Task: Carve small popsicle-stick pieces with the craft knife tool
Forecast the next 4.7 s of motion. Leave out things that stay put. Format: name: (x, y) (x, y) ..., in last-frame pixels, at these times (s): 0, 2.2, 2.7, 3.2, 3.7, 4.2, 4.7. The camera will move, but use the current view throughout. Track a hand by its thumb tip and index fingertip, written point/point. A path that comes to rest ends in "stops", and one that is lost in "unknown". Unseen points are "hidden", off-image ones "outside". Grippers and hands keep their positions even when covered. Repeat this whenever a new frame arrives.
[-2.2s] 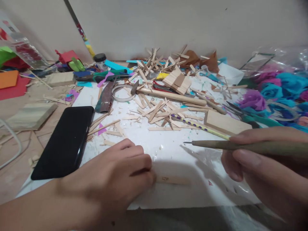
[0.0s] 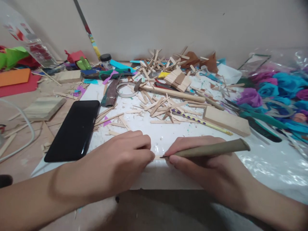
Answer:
olive-handled craft knife: (206, 151) (211, 138) (212, 138) (214, 136) (216, 142) (209, 141) (208, 150)
right hand: (170, 155)/(169, 166) (173, 142)/(173, 151) (173, 141)/(174, 151) (176, 138)/(179, 143) (177, 145)/(178, 158) (172, 144)/(174, 157) (168, 151)/(169, 163)

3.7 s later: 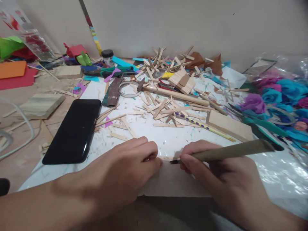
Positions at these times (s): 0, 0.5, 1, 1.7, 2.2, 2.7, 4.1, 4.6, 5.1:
olive-handled craft knife: (224, 153) (217, 150) (215, 160) (208, 145) (210, 144) (207, 149) (194, 141) (198, 144) (198, 145)
small flat popsicle stick: (168, 159) (167, 159) (167, 159) (168, 160) (166, 158) (172, 176) stops
right hand: (182, 153)/(183, 165) (177, 151)/(178, 164) (172, 157)/(173, 169) (177, 150)/(179, 159) (174, 149)/(177, 155) (171, 162)/(174, 166) (169, 156)/(171, 163) (166, 156)/(172, 168) (163, 156)/(171, 168)

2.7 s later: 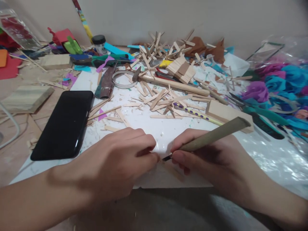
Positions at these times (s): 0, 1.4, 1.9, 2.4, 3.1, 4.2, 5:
olive-handled craft knife: (207, 139) (193, 130) (198, 134) (197, 135) (192, 133) (198, 136) (199, 139)
left hand: (148, 157)/(142, 168) (146, 163)/(144, 173) unknown
right hand: (168, 153)/(172, 157) (166, 148)/(169, 154) (163, 147)/(169, 159) (160, 147)/(169, 160) (162, 153)/(168, 156) (164, 148)/(170, 161) (165, 156)/(173, 166)

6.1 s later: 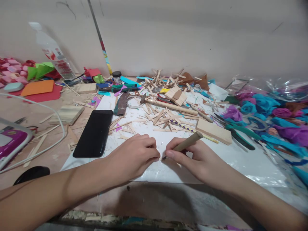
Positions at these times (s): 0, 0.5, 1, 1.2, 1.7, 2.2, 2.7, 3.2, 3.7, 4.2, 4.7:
olive-handled craft knife: (183, 145) (184, 143) (183, 145) (184, 145) (183, 145) (174, 146) (178, 144) (182, 136) (183, 136) (216, 118) (210, 128)
small flat popsicle stick: (168, 160) (169, 159) (168, 160) (169, 160) (169, 160) (165, 161) (168, 161) (177, 157) (179, 151) (171, 155) (166, 158)
left hand: (159, 157)/(158, 163) (158, 157)/(157, 162) (158, 157)/(158, 162) (158, 157)/(159, 162) (158, 158)/(157, 162) (158, 159)/(157, 162) (159, 158)/(157, 163) (163, 152)/(162, 158) (163, 150)/(162, 162) (160, 178)/(167, 186) (157, 156)/(160, 155)
right hand: (165, 150)/(166, 160) (166, 149)/(168, 160) (165, 150)/(167, 160) (165, 149)/(167, 160) (164, 150)/(167, 160) (160, 154)/(161, 164) (162, 150)/(164, 160) (174, 131)/(174, 148) (180, 132)/(175, 146) (203, 114)/(207, 122) (183, 132)/(183, 134)

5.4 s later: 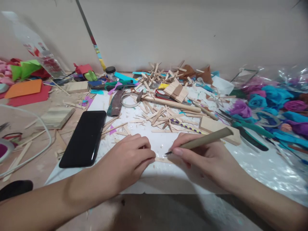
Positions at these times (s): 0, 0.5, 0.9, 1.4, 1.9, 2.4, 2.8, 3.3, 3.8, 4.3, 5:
olive-handled craft knife: (199, 142) (189, 143) (181, 145) (176, 142) (197, 134) (180, 143) (171, 146) (194, 133) (214, 178) (206, 178) (205, 189)
left hand: (154, 157)/(155, 162) (149, 156)/(154, 162) (151, 158)/(154, 163) (151, 158)/(154, 164) (149, 157)/(154, 165) (150, 158)/(153, 165) (152, 158)/(151, 166) (150, 158)/(154, 164) (156, 163)/(154, 169) (153, 162)/(154, 170) (152, 163)/(149, 173)
right hand: (171, 146)/(173, 154) (164, 151)/(168, 160) (160, 154)/(164, 164) (160, 151)/(164, 162) (171, 139)/(171, 151) (160, 150)/(161, 162) (154, 156)/(161, 166) (170, 134)/(170, 140) (171, 164)/(169, 165) (167, 164)/(167, 170) (167, 167)/(170, 178)

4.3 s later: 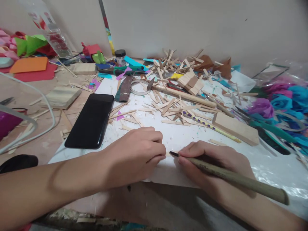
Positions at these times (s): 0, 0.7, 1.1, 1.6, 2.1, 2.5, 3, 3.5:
olive-handled craft knife: (226, 175) (226, 187) (217, 195) (234, 166) (227, 152) (219, 143) (214, 139) (207, 141)
small flat popsicle stick: (171, 155) (170, 154) (170, 154) (173, 153) (172, 154) (170, 144) (166, 139) (161, 134)
left hand: (163, 153)/(163, 161) (162, 154)/(157, 163) (163, 156)/(157, 163) (161, 155)/(157, 164) (159, 153)/(160, 162) (158, 147)/(155, 156) (160, 144)/(150, 151) (158, 148)/(148, 154)
right hand: (179, 156)/(178, 162) (179, 159)/(181, 171) (177, 162)/(187, 182) (179, 148)/(190, 154) (185, 132)/(191, 156) (180, 134)/(186, 137) (179, 124)/(188, 142) (177, 127)/(193, 147)

